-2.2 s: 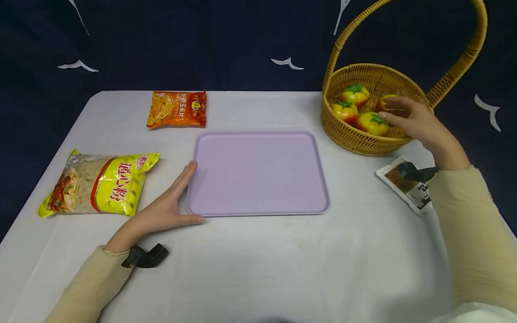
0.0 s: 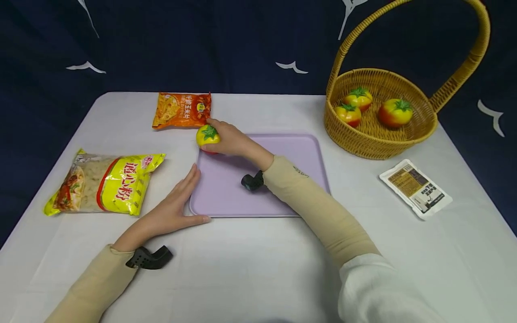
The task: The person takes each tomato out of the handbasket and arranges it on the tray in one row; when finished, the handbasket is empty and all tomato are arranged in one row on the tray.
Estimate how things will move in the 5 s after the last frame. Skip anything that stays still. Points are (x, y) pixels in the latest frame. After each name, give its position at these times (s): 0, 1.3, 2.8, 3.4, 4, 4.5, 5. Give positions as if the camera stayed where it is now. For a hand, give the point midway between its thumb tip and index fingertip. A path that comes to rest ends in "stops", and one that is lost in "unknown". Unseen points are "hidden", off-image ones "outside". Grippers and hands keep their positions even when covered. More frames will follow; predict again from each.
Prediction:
yellow-red tomato: (347, 115) (347, 115) (335, 86) (250, 137) (245, 140) stops
right hand: (211, 133) (366, 81) (339, 83) (253, 137) (247, 140) stops

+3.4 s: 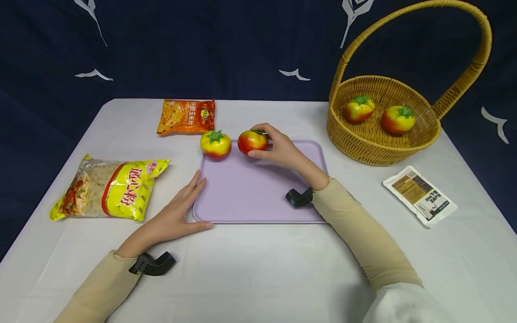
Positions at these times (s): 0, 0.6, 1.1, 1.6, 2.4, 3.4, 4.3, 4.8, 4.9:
yellow-red tomato: (359, 109) (359, 109) (359, 109) (359, 109) (359, 109) (359, 109) (354, 110) (370, 68) (364, 71)
right hand: (256, 142) (250, 145) (248, 142) (247, 143) (264, 124) (375, 81) (362, 99) (381, 58) (375, 60)

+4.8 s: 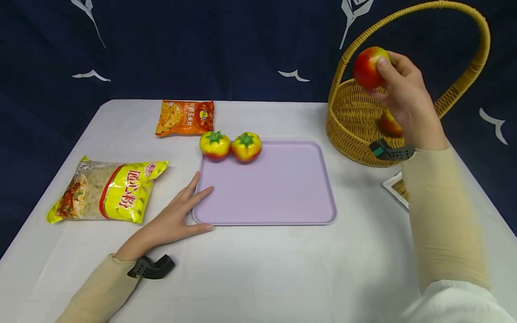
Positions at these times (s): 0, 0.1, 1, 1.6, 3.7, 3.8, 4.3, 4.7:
yellow-red tomato: (372, 68) (366, 71) (282, 146) (277, 149) stops
yellow-red tomato: (391, 124) (391, 124) (391, 124) (391, 124) hidden (393, 118) (397, 108) (388, 97)
right hand: (381, 58) (376, 61) (285, 141) (281, 145) unknown

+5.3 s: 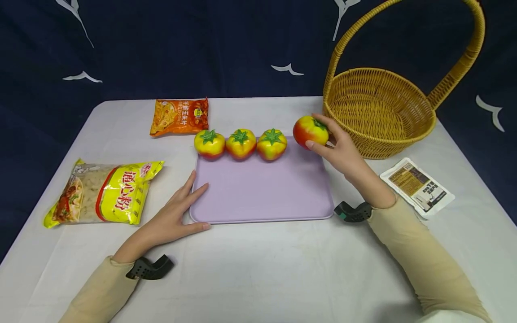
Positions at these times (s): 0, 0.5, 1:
yellow-red tomato: (311, 132) (305, 142) (303, 143)
right hand: (316, 128) (308, 140) (304, 141)

